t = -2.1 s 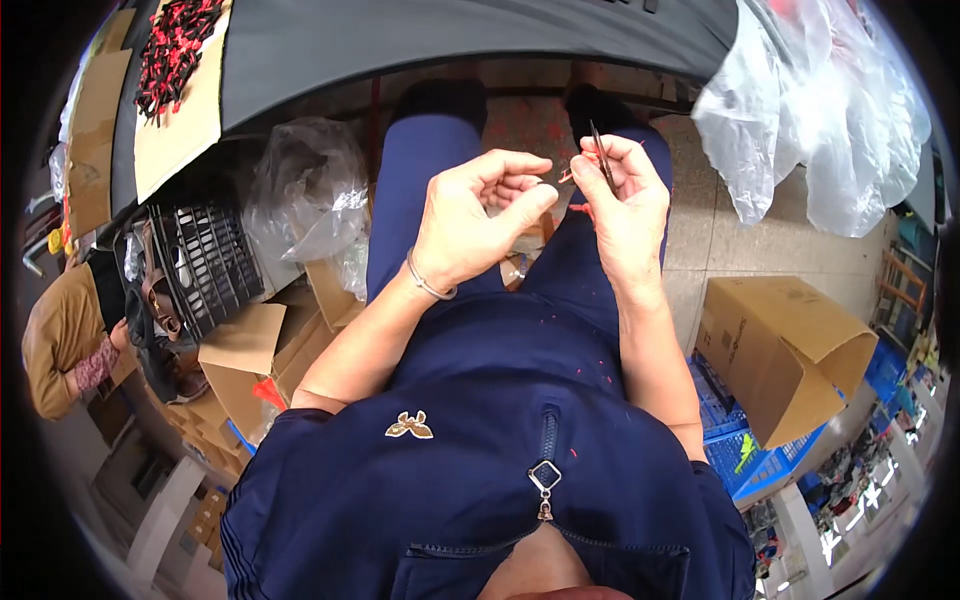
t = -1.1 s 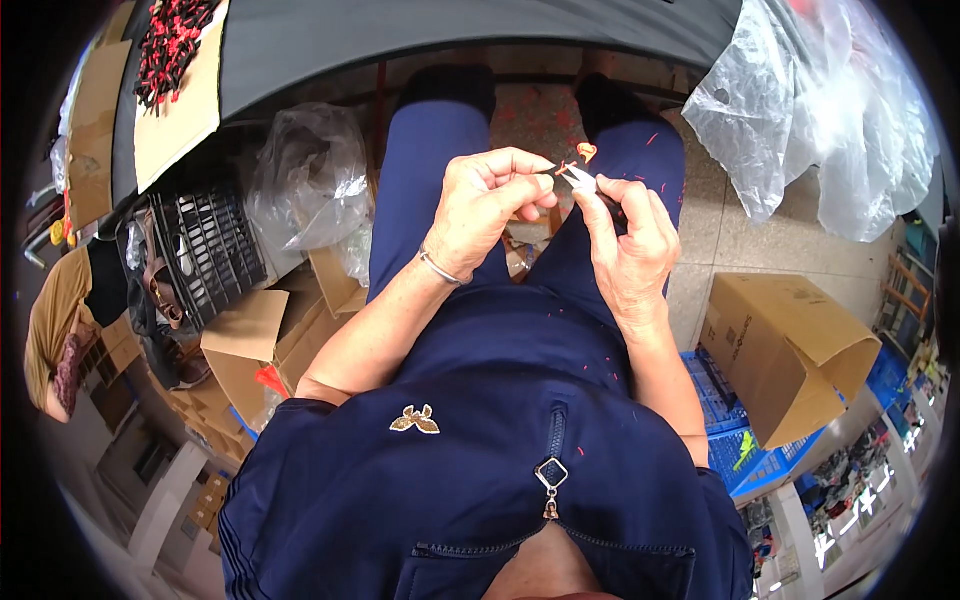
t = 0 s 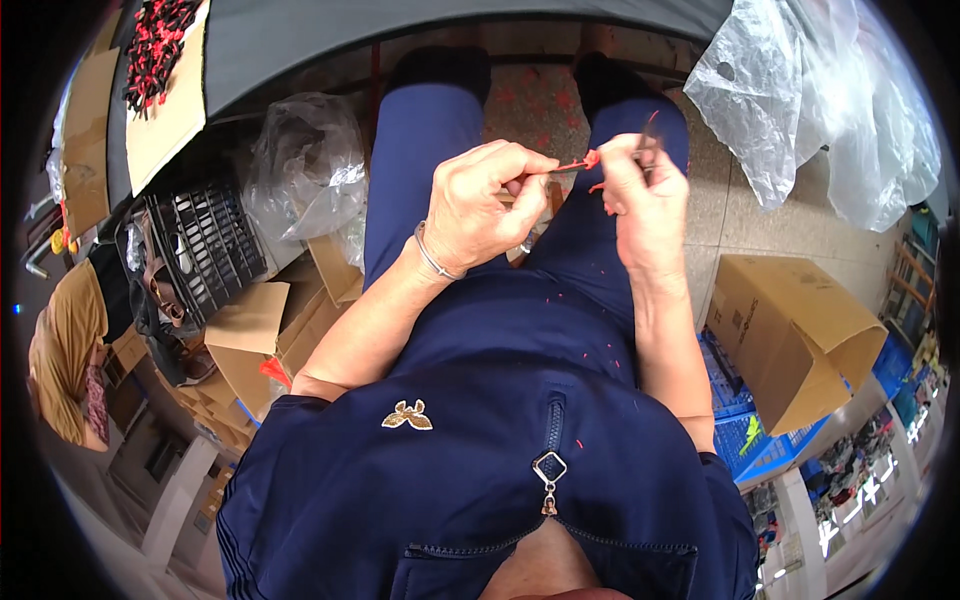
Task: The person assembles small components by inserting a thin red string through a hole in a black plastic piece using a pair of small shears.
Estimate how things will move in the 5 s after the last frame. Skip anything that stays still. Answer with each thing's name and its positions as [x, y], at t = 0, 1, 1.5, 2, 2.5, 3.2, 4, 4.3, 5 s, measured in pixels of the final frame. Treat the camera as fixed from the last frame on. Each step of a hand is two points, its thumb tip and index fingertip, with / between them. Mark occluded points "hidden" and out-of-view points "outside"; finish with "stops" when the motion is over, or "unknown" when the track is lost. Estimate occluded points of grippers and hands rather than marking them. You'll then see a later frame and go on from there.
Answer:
small metal thread shears: [648, 144] [620, 174] [610, 182] [603, 180] [610, 174] [607, 123] [620, 144] [615, 144] [619, 152]
black tab with red string: [571, 165] [547, 143] [479, 59] hidden hidden hidden hidden hidden hidden
black tab with red string: hidden hidden hidden hidden hidden [553, 100] [576, 124] [575, 134] [578, 149]
left hand: [530, 177]/[546, 166] [530, 157]/[529, 154] [435, 87]/[448, 71] outside outside [541, 97]/[549, 97] [567, 122]/[572, 115] [574, 144]/[576, 127] [565, 157]/[565, 150]
right hand: [608, 154]/[606, 154] [582, 178]/[580, 185] [581, 175]/[584, 168] [575, 172]/[576, 173] [581, 164]/[582, 165] [586, 134]/[615, 111] [605, 149]/[634, 134] [602, 149]/[630, 134] [584, 148]/[590, 157]

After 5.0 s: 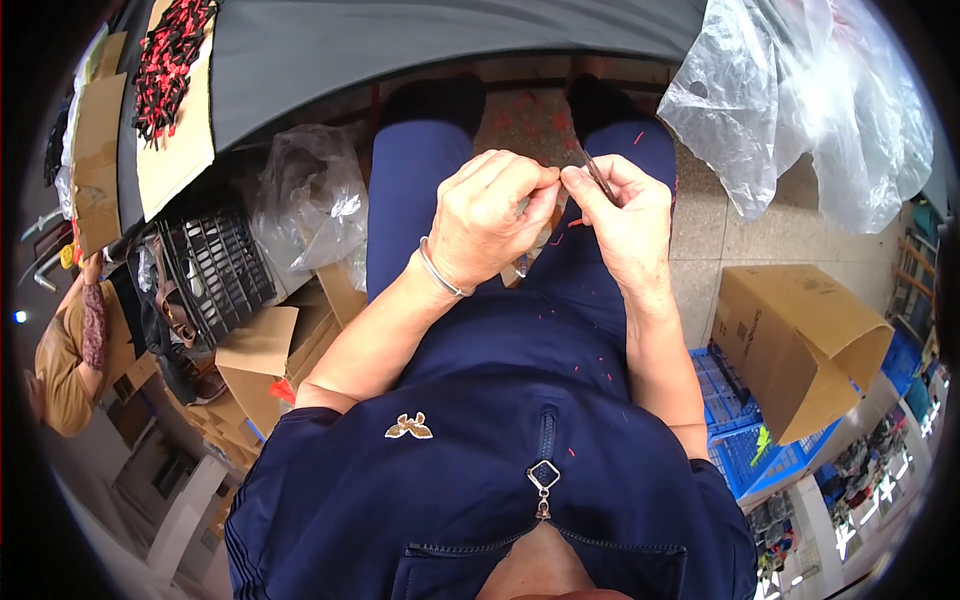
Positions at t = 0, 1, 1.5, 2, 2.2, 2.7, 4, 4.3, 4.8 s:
small metal thread shears: [598, 177] [599, 174] [592, 178] [613, 159] [598, 175] [612, 189] [623, 156] [611, 161] [626, 147]
left hand: [548, 186]/[546, 179] [543, 178]/[547, 173] [543, 181]/[551, 176] [542, 189]/[549, 175] [544, 188]/[558, 173] [541, 181]/[546, 178] [183, 36]/[165, 27] outside [386, 10]/[398, 12]
right hand: [564, 176]/[572, 184] [584, 181]/[610, 169] [582, 184]/[606, 176] [598, 170]/[609, 169] [572, 180]/[577, 186] [585, 190]/[601, 181] [593, 144]/[596, 163] [582, 150]/[585, 168] [594, 138]/[601, 136]

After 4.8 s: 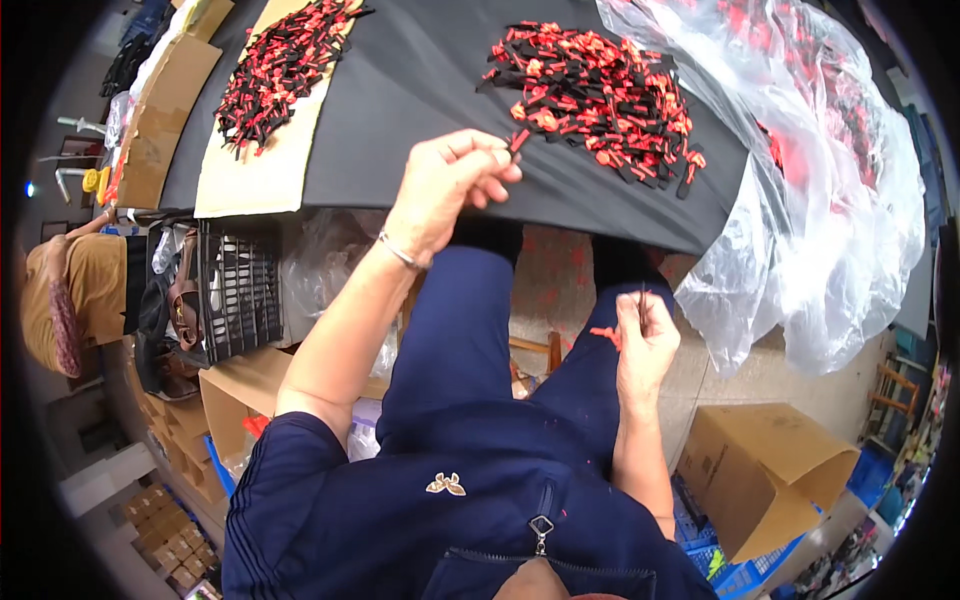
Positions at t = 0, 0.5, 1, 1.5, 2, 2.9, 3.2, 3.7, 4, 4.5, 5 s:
small metal thread shears: [642, 309] [636, 305] [626, 325] [635, 324] [649, 304] [631, 336] [612, 340] [641, 329] [621, 333] [619, 331] [627, 318]
black tab with red string: [521, 139] [609, 285] [619, 303] [617, 298] [614, 304] [607, 310] [603, 310] [601, 304] [606, 308] [605, 306] [329, 68]
left hand: [501, 153]/[507, 156] [582, 293]/[590, 284] [595, 306]/[599, 306] [595, 305]/[599, 307] [592, 312]/[595, 309] [584, 320]/[589, 322] [587, 329]/[593, 323] [582, 314]/[585, 312] [587, 318]/[592, 318] [587, 317]/[592, 317] [348, 112]/[358, 85]
right hand: [620, 299]/[624, 297] [616, 309]/[646, 299] [619, 338]/[635, 320] [619, 325]/[639, 318] [639, 315]/[645, 309] [609, 327]/[628, 307] [605, 339]/[611, 323] [626, 324]/[640, 313] [608, 334]/[626, 325] [610, 331]/[624, 326] [616, 318]/[624, 311]

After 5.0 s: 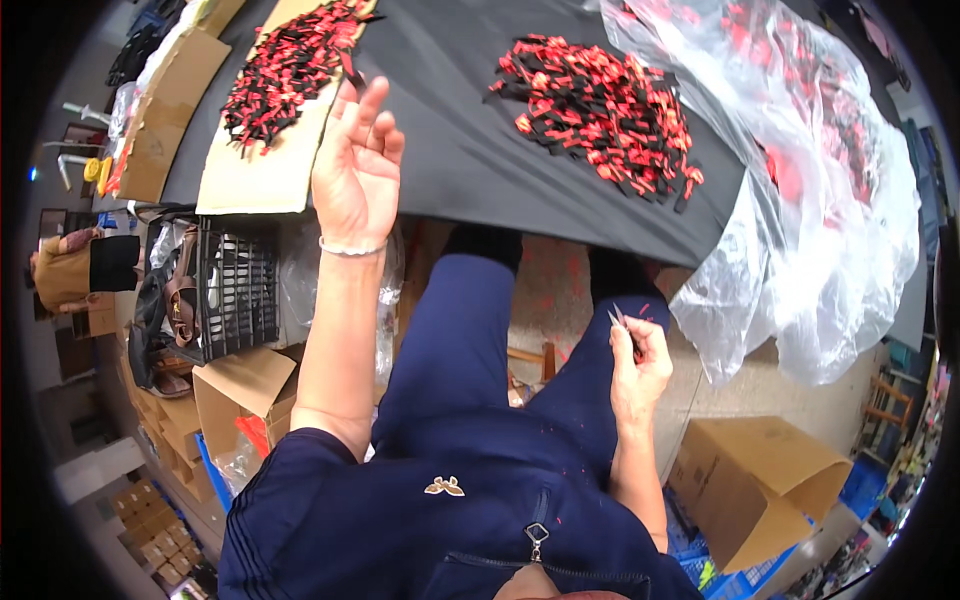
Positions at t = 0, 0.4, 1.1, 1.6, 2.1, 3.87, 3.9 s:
small metal thread shears: [626, 330] [628, 325] [622, 323] [636, 307] [631, 315] [612, 332] [613, 331]
black tab with red string: hidden hidden hidden [575, 209] [613, 298] [604, 313] [600, 314]
left hand: [367, 115]/[378, 90] [501, 117]/[503, 97] [518, 88]/[510, 84] [549, 211]/[555, 224] [593, 303]/[602, 297] [584, 321]/[589, 323] [584, 321]/[587, 323]
right hand: [615, 330]/[623, 323] [620, 324]/[626, 317] [613, 321]/[621, 316] [629, 314]/[639, 304] [615, 318]/[639, 309] [607, 332]/[621, 334] [609, 331]/[622, 332]

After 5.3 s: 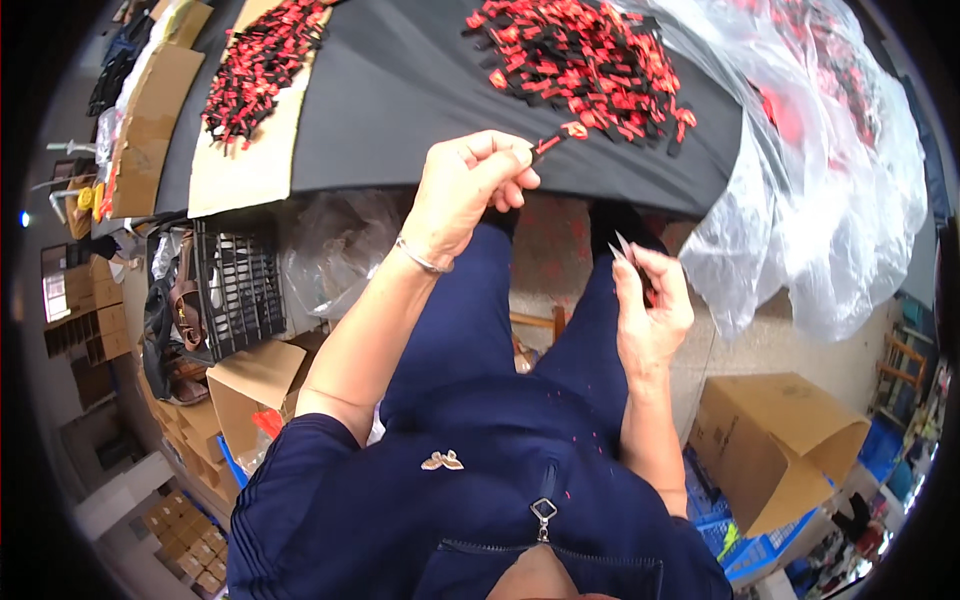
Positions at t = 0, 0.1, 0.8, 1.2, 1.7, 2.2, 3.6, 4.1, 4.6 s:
small metal thread shears: [633, 261] [633, 267] [629, 288] [646, 289] [639, 294] [636, 297] [640, 271] [631, 272] [612, 297]
black tab with red string: [552, 142] [577, 190] [611, 263] [612, 268] [622, 275] [603, 257] [610, 277] [604, 281] [603, 271]
left hand: [523, 149]/[529, 157] [548, 194]/[554, 200] [591, 269]/[590, 277] [593, 272]/[593, 276] [590, 276]/[590, 279] [583, 262]/[586, 267] [591, 282]/[592, 283] [587, 291]/[588, 285] [579, 285]/[584, 286]
right hand: [615, 267]/[632, 253] [612, 267]/[636, 252] [613, 288]/[631, 281] [626, 290]/[646, 278] [625, 296]/[643, 287] [620, 298]/[634, 291] [626, 281]/[636, 267] [612, 274]/[628, 250] [604, 298]/[623, 293]

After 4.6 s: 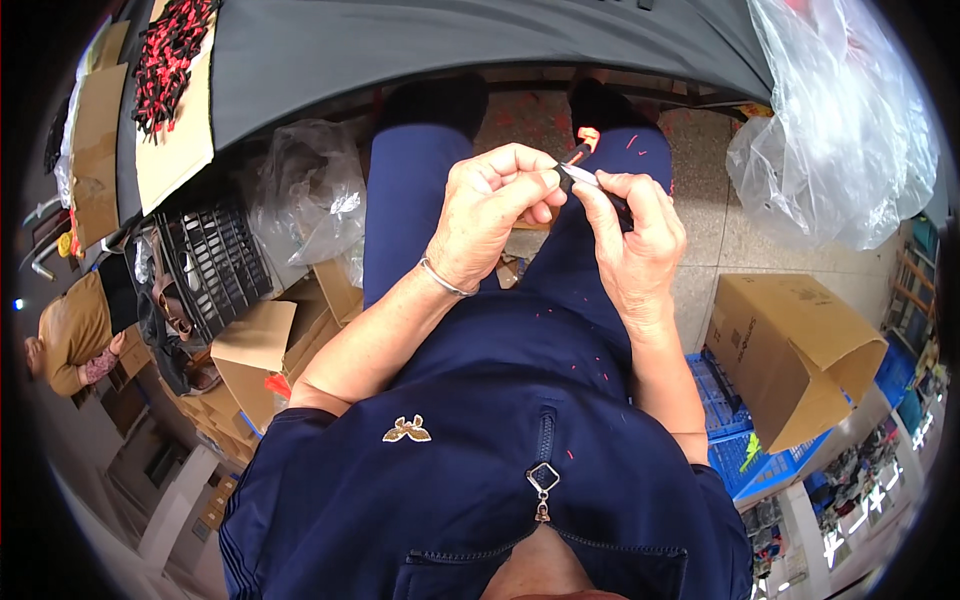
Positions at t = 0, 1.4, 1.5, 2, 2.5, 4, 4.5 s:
small metal thread shears: [595, 186] [602, 151] [603, 157] [605, 158] [598, 128] [595, 172] [595, 149]
black tab with red string: hidden hidden hidden hidden [521, 70] [575, 153] [568, 158]
left hand: [548, 174]/[556, 176] outside outside outside [481, 80]/[492, 84] [548, 155]/[556, 158] [547, 188]/[550, 171]
right hand: [586, 188]/[608, 179] [588, 156]/[597, 145] [588, 159]/[598, 150] [591, 159]/[601, 149] [567, 133]/[597, 112] [585, 172]/[604, 168] [573, 159]/[586, 128]

